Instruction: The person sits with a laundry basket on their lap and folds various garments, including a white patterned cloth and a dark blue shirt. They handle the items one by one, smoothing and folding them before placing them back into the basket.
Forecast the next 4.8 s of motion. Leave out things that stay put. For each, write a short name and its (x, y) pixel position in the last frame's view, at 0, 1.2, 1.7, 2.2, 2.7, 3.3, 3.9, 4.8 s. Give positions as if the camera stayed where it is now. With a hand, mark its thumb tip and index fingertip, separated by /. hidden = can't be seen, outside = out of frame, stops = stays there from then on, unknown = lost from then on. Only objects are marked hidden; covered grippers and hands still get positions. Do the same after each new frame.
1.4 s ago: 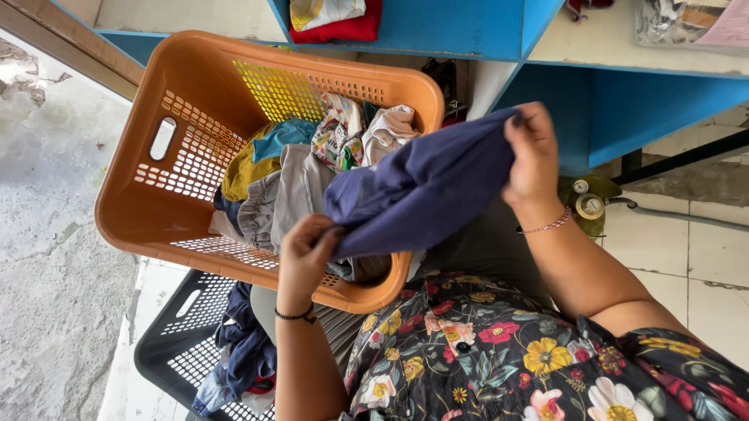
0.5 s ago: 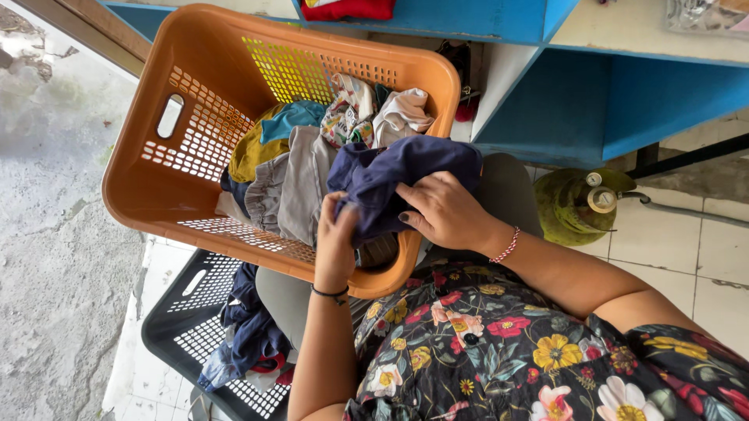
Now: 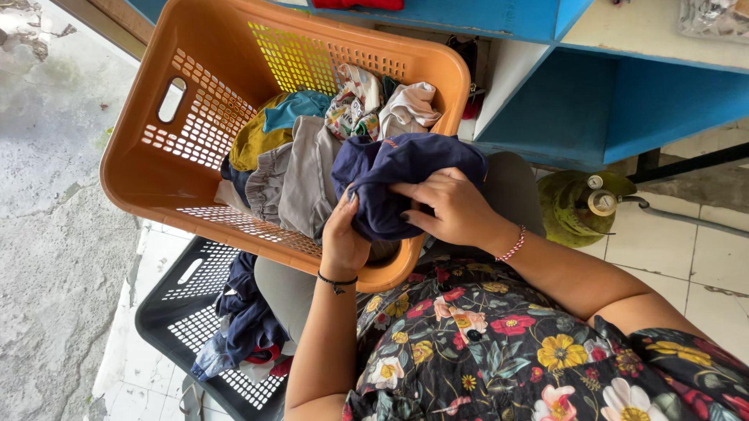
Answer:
dark blue shirt: (398, 173) (390, 180) (393, 187) (392, 186) (395, 181) (410, 183) (444, 208) (414, 150)
left hand: (354, 200)/(366, 180) (361, 206)/(362, 205) (366, 209)/(366, 210) (387, 214)/(385, 213) (391, 220)/(377, 190) (342, 208)/(342, 196) (205, 164)/(204, 130) (406, 238)/(401, 207)
right hand: (409, 216)/(399, 198) (407, 217)/(397, 206) (416, 205)/(413, 206) (426, 219)/(425, 215) (426, 206)/(425, 199) (474, 182)/(488, 140) (654, 102)/(651, 104) (511, 137)/(493, 133)

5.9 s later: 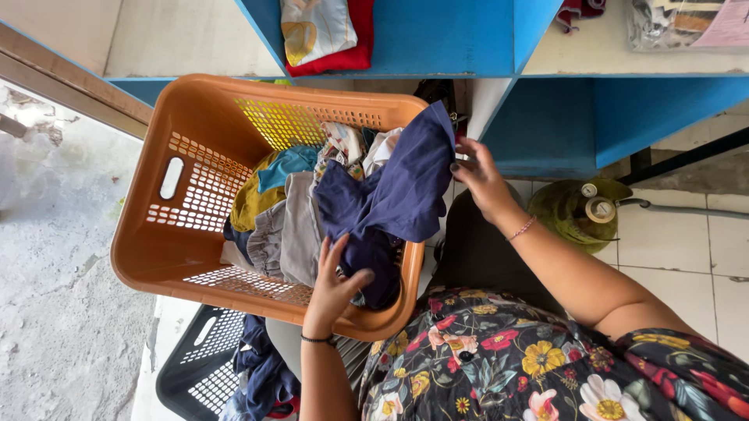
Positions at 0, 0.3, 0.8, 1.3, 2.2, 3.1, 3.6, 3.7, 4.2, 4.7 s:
dark blue shirt: (386, 196) (389, 196) (402, 198) (400, 201) (372, 200) (377, 193) (394, 187) stops
left hand: (368, 271)/(343, 231) (372, 302)/(366, 241) (333, 272)/(338, 259) (371, 283)/(379, 255) (254, 209)/(268, 201) (361, 305)/(350, 288) (377, 293)/(364, 287) (378, 293)/(363, 281) (373, 289)/(346, 264) (358, 282)/(345, 269)
right hand: (454, 165)/(456, 145) (448, 193)/(448, 191) (487, 174)/(479, 171) (470, 199)/(455, 184) (471, 99)/(479, 81) (423, 240)/(420, 235) (388, 292)/(385, 284) (391, 294)/(383, 279) (374, 261)/(374, 260) (363, 271)/(360, 260)

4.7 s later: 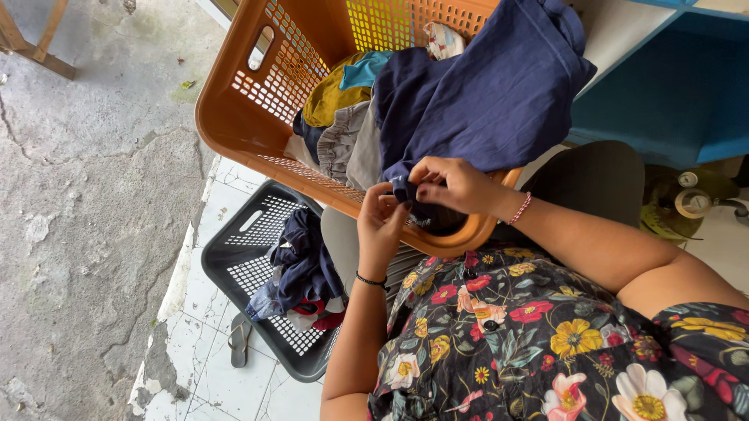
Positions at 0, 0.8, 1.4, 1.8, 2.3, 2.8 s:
left hand: (407, 203)/(396, 187) (415, 203)/(398, 185) (407, 207)/(405, 187) (396, 211)/(396, 196) (398, 208)/(406, 197) (452, 247)/(453, 235)
right hand: (418, 192)/(417, 180) (427, 199)/(405, 172) (443, 186)/(431, 186) (447, 199)/(421, 183) (454, 218)/(438, 208) (555, 126)/(554, 111)

